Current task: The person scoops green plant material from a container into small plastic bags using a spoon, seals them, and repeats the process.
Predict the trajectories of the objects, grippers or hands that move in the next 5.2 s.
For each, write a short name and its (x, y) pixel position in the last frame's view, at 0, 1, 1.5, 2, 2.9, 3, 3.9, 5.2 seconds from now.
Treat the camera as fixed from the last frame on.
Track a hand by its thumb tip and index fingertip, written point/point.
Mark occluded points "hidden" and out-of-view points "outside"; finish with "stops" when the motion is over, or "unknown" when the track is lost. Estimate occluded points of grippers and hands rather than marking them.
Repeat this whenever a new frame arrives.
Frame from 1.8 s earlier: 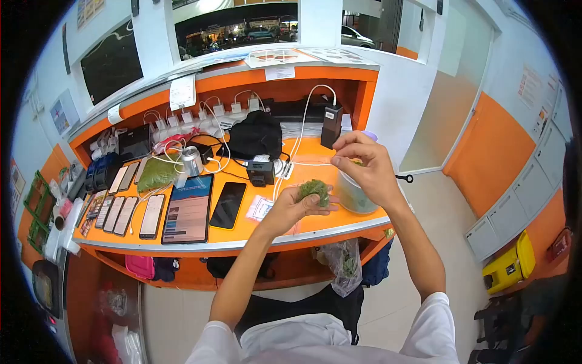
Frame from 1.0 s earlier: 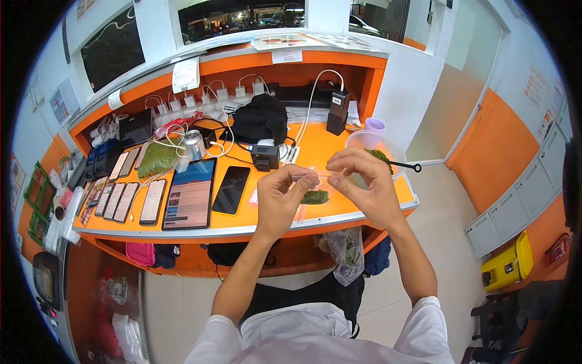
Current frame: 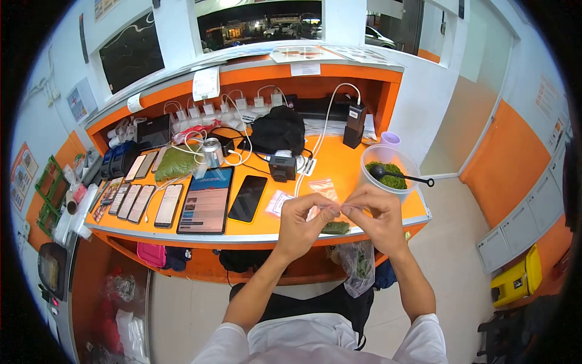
small clear zip bag: (335, 221) (366, 264) hidden hidden hidden hidden hidden hidden
small clear zip bag: (323, 189) (323, 189) (323, 189) (338, 196) (312, 270) (308, 270) (308, 294) (302, 293)
left hand: (336, 209)/(338, 208) (352, 299)/(352, 290) (301, 309)/(300, 309) (308, 297)/(308, 296) (297, 277)/(299, 278) (295, 278)/(297, 279) (307, 291)/(306, 291) (304, 296)/(299, 293)
right hand: (345, 210)/(344, 208) (373, 265)/(374, 260) (337, 207)/(337, 198) (338, 205)/(341, 205) (326, 252)/(329, 247) (322, 261)/(326, 254) (310, 288)/(309, 288) (309, 300)/(312, 295)

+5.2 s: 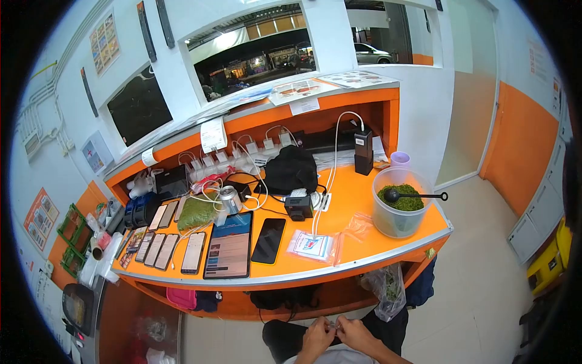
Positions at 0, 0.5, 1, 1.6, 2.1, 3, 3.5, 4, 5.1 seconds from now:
small clear zip bag: (332, 324) (335, 324) (335, 318) (332, 311) (343, 318) (364, 278) (405, 239) (403, 243) (359, 218)
black long-handled spoon: (414, 196) (414, 196) (414, 196) (414, 196) (414, 196) (400, 196) (409, 197) (415, 201) (424, 191)
left hand: (333, 327)/(328, 324) (326, 316)/(331, 321) (327, 317)/(330, 318) (312, 312)/(314, 315) (351, 332)/(351, 306) (369, 293)/(368, 265) (417, 247)/(413, 227) (414, 251)/(411, 228) (369, 228)/(365, 196)
right hand: (338, 330)/(341, 325) (346, 324)/(343, 322) (348, 323)/(345, 313) (344, 314)/(344, 308) (349, 322)/(349, 318) (416, 191)/(414, 191) (418, 193)/(418, 192) (419, 202)/(421, 203) (432, 190)/(439, 192)

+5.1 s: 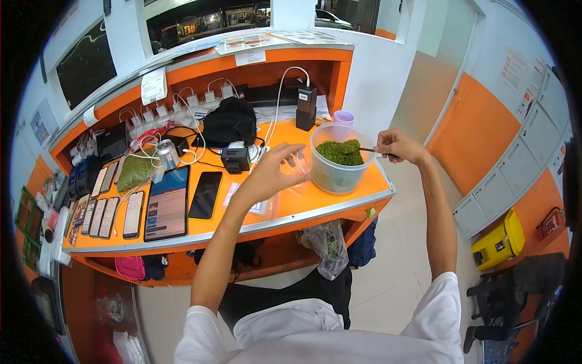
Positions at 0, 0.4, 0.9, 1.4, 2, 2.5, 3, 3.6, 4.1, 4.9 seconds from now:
small clear zip bag: (296, 168) (312, 147) (330, 134) (347, 136) (341, 130) (309, 122) (272, 190) (275, 219) (293, 241) (333, 256)
black long-handled spoon: (366, 149) (366, 152) (371, 139) (356, 135) (355, 136) (365, 135) (355, 154) stops
left hand: (308, 180)/(304, 147) (321, 159)/(315, 130) (327, 148)/(332, 120) (347, 150)/(353, 119) (352, 145)/(344, 127) (323, 126)/(321, 115) (278, 182)/(301, 163) (271, 218)/(269, 204) (286, 238)/(286, 234) (313, 259)/(314, 253)
right hand: (375, 150)/(382, 152) (373, 152)/(381, 154) (386, 144)/(389, 145) (368, 137)/(367, 135) (367, 138)/(360, 133) (378, 138)/(373, 131) (291, 176)/(287, 169) (290, 211)/(285, 206) (292, 239)/(291, 233) (337, 250)/(338, 253)

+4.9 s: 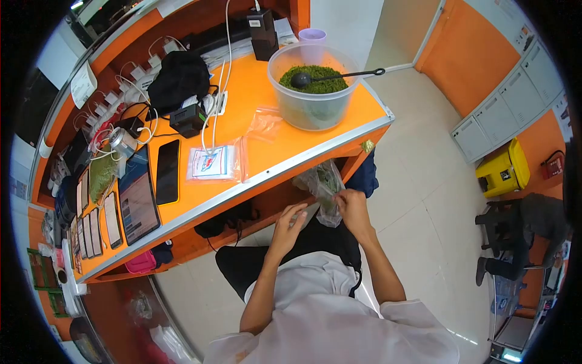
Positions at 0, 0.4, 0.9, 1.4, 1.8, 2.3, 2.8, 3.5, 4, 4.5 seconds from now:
small clear zip bag: (265, 124) (265, 124) (265, 124) (259, 123) (282, 222) (259, 235) (266, 243) (270, 239) stops
left hand: (306, 214)/(306, 206) (275, 247)/(280, 248) (285, 242)/(287, 247) (273, 255)/(274, 251) (260, 239)/(266, 237) (271, 247)/(270, 248) (273, 252)/(275, 254) (270, 245)/(265, 244) (256, 235)/(266, 234) (246, 233)/(242, 234)
right hand: (334, 198)/(335, 200) (321, 176)/(319, 176) (328, 185)/(328, 180) (259, 135)/(263, 134) (286, 211)/(282, 213) (268, 246)/(267, 240) (277, 250)/(278, 249) (278, 249)/(279, 245) (287, 235)/(284, 232) (286, 244)/(280, 228)

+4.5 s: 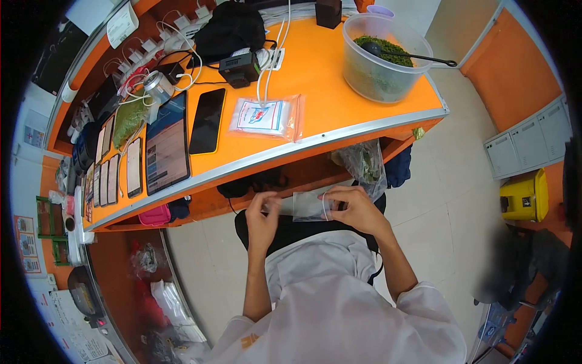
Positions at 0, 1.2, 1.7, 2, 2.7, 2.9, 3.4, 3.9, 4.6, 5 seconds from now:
small clear zip bag: (311, 206) (358, 121) (368, 119) (369, 119) (370, 113) (371, 112) (326, 95) (329, 57) (363, 27) (381, 34)
black long-handled spoon: (407, 55) (406, 49) (400, 51) (394, 49) (393, 60) (395, 60) (422, 48) (422, 46) (439, 31) (434, 28)
left hand: (283, 197)/(278, 198) (367, 113)/(364, 96) (379, 117)/(372, 97) (382, 120)/(373, 97) (384, 118)/(370, 96) (385, 118)/(370, 96) (344, 108)/(341, 82) (344, 76)/(330, 37) (371, 37)/(375, 5) (391, 45)/(396, 12)
right hand: (325, 216)/(322, 198) (426, 46)/(415, 43) (420, 46)/(412, 44) (414, 46)/(406, 42) (399, 57)/(393, 59) (399, 59)/(398, 65) (430, 49)/(437, 52) (429, 47)/(443, 53) (446, 37)/(455, 43) (441, 37)/(443, 39)

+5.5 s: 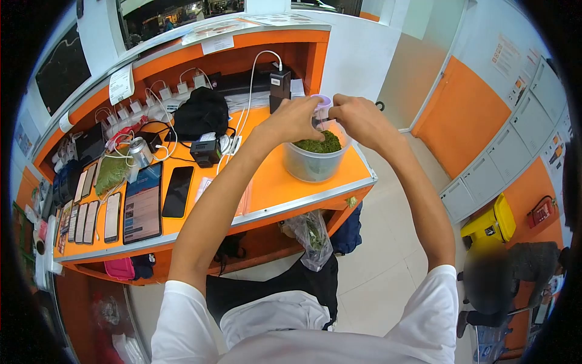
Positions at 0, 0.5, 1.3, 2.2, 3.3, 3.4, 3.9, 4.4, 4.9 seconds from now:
small clear zip bag: (320, 118) (316, 117) (270, 138) (245, 190) (311, 251) (313, 241) hidden hidden hidden
black long-handled spoon: (326, 119) (331, 117) (329, 143) stops
labeled pack of zip bags: (206, 189) (206, 189) (206, 189) (206, 189) (206, 189) (206, 189) (206, 189) (218, 193) (227, 199)
left hand: (319, 137)/(322, 101) (329, 128)/(324, 106) (278, 133)/(294, 108) (237, 177)/(239, 170) (301, 252)/(301, 246) (306, 256)/(305, 250) (248, 286)/(246, 289) (226, 214)/(218, 195) (228, 216)/(213, 191)
right hand: (344, 120)/(335, 116) (346, 119)/(340, 115) (318, 114)/(313, 105) (247, 172)/(249, 170) (318, 250)/(320, 256) (317, 236)/(319, 240) (261, 207)/(258, 201) (246, 203)/(243, 190) (243, 213)/(234, 202)

